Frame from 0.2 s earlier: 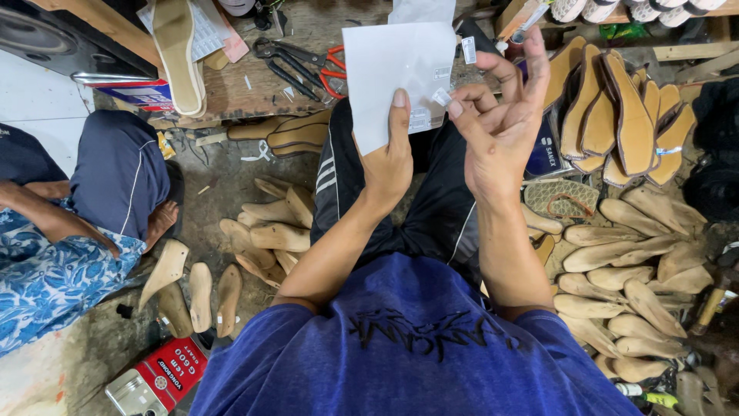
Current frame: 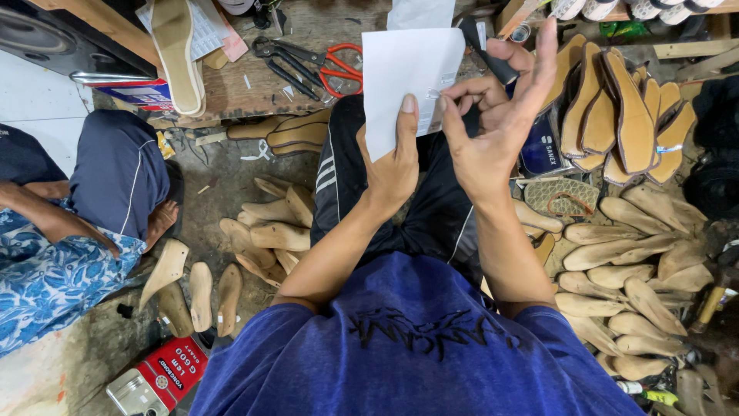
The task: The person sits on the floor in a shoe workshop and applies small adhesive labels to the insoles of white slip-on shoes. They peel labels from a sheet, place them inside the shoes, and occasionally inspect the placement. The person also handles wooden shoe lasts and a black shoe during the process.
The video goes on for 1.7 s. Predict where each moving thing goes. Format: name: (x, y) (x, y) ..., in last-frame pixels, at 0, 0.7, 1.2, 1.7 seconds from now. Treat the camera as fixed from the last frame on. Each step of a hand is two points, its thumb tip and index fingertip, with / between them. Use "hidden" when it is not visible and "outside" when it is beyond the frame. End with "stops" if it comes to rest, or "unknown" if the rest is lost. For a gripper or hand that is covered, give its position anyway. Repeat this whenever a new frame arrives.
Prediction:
white label sheet: (410, 83) (386, 79) (380, 77) (386, 80)
small white adhesive label: (482, 35) (471, 58) (465, 73) (471, 43)
left hand: (409, 103)/(416, 101) (386, 100)/(389, 85) stops
right hand: (441, 104)/(546, 40) (445, 103)/(521, 43) (484, 87)/(479, 81) (462, 90)/(481, 62)

